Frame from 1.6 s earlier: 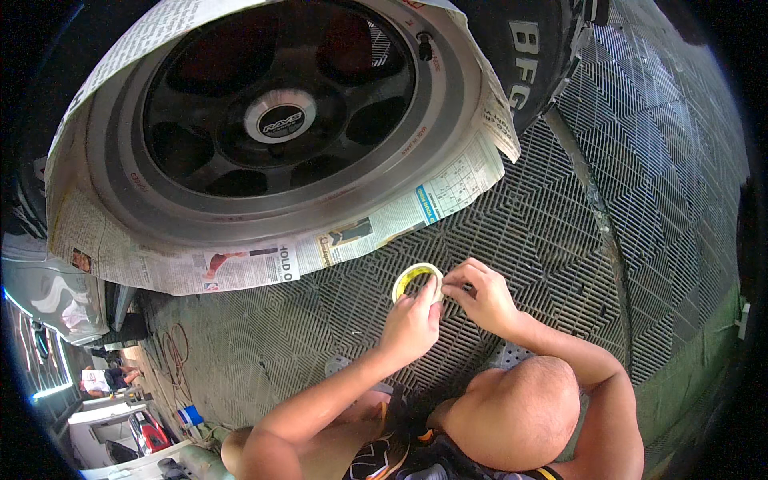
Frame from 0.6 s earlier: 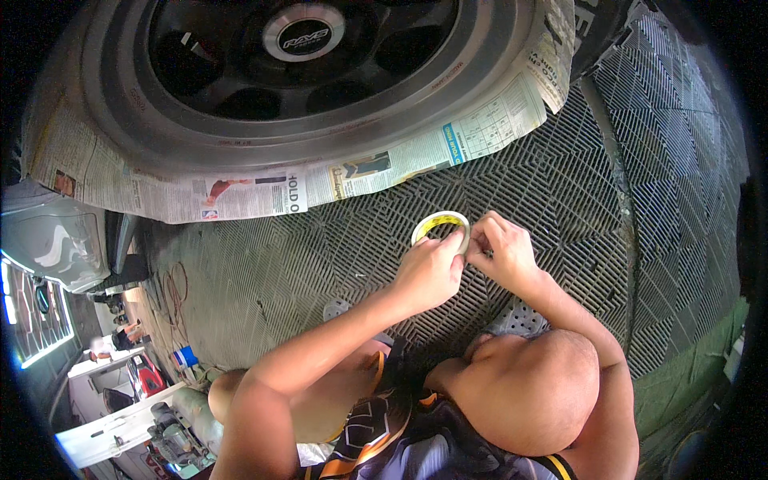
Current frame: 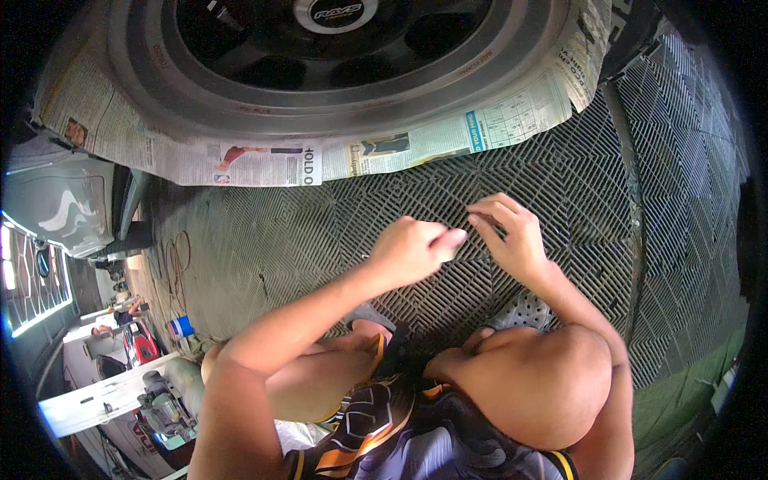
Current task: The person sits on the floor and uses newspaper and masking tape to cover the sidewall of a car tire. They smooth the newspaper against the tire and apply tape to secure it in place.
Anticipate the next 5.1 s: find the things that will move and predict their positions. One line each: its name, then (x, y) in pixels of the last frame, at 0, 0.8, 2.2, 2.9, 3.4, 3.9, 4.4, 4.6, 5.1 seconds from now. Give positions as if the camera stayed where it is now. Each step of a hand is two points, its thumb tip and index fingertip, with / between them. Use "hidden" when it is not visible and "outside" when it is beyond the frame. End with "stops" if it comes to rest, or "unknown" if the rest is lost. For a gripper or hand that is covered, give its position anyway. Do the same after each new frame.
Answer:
roll of masking tape: (449, 244) (323, 226) (306, 216) (264, 224) (259, 246) (272, 242) (275, 223) (270, 223) (244, 229)
strip of masking tape: hidden hidden hidden hidden (280, 218) (293, 210) (300, 187) (297, 189) (275, 188)
left hand: (454, 244)/(440, 242) (327, 191)/(319, 175) (325, 236)/(327, 198) (276, 224)/(278, 198) (262, 233)/(265, 219) (274, 226)/(279, 215) (280, 204)/(290, 185) (277, 206)/(288, 187) (255, 209)/(268, 188)
right hand: (474, 221)/(473, 209) (321, 177)/(300, 140) (337, 214)/(340, 208) (290, 217)/(298, 208) (291, 206)/(298, 191) (302, 197)/(301, 180) (319, 167)/(322, 157) (315, 166)/(318, 158) (294, 162)/(300, 153)

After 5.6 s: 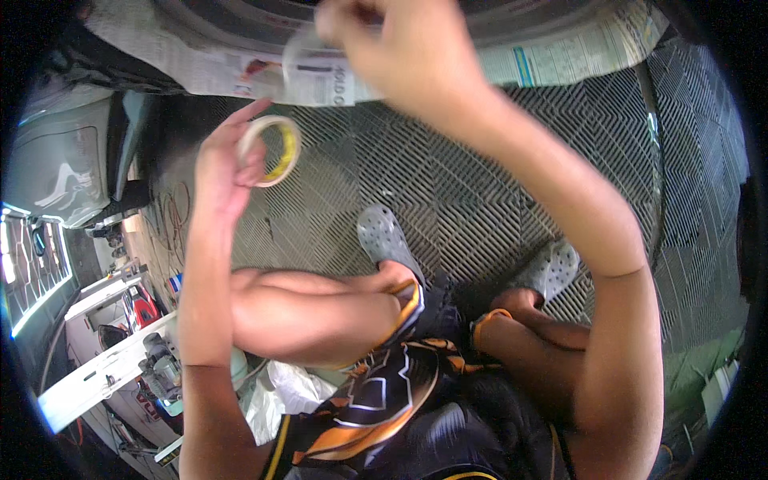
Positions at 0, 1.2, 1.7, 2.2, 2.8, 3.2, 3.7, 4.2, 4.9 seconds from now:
roll of masking tape: (270, 151) (411, 256) stops
strip of masking tape: (294, 50) (309, 73) (284, 83) (246, 78) (236, 68) (230, 67) (230, 70) (221, 72) (222, 71)
left hand: (246, 129)/(265, 106) (408, 280)/(416, 265) (281, 76)/(275, 79) (231, 79)/(221, 72) (210, 77)/(221, 64) (211, 77)/(209, 74) (205, 79)/(204, 71) (199, 84)/(201, 78) (202, 78)/(204, 72)
right hand: (329, 20)/(333, 24) (308, 59)/(312, 50) (275, 81)/(279, 75) (255, 75)/(258, 72) (252, 62)/(262, 61) (244, 69)/(257, 61) (244, 64)/(254, 58) (230, 72)/(243, 66) (234, 67)/(241, 64)

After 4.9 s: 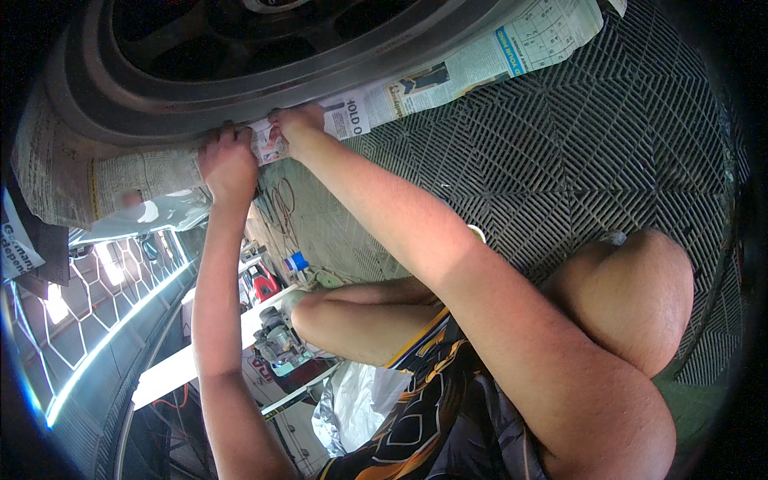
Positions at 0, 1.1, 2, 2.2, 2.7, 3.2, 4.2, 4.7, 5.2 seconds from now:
strip of masking tape: (260, 127) (286, 138) (301, 93) (298, 97) (281, 104) (270, 110) stops
left hand: (243, 144)/(244, 137) (278, 163)/(266, 146) (320, 90)/(326, 79) (311, 96)/(310, 91) (303, 103)/(305, 102) (287, 106)/(293, 101) stops
right hand: (271, 116)/(276, 112) (309, 139)/(296, 122) (276, 104)/(273, 89) (281, 101)/(279, 92) (257, 103)/(248, 112) (264, 109)/(255, 115) (284, 122)/(276, 117) (285, 127)/(277, 120) (283, 133)/(277, 123)

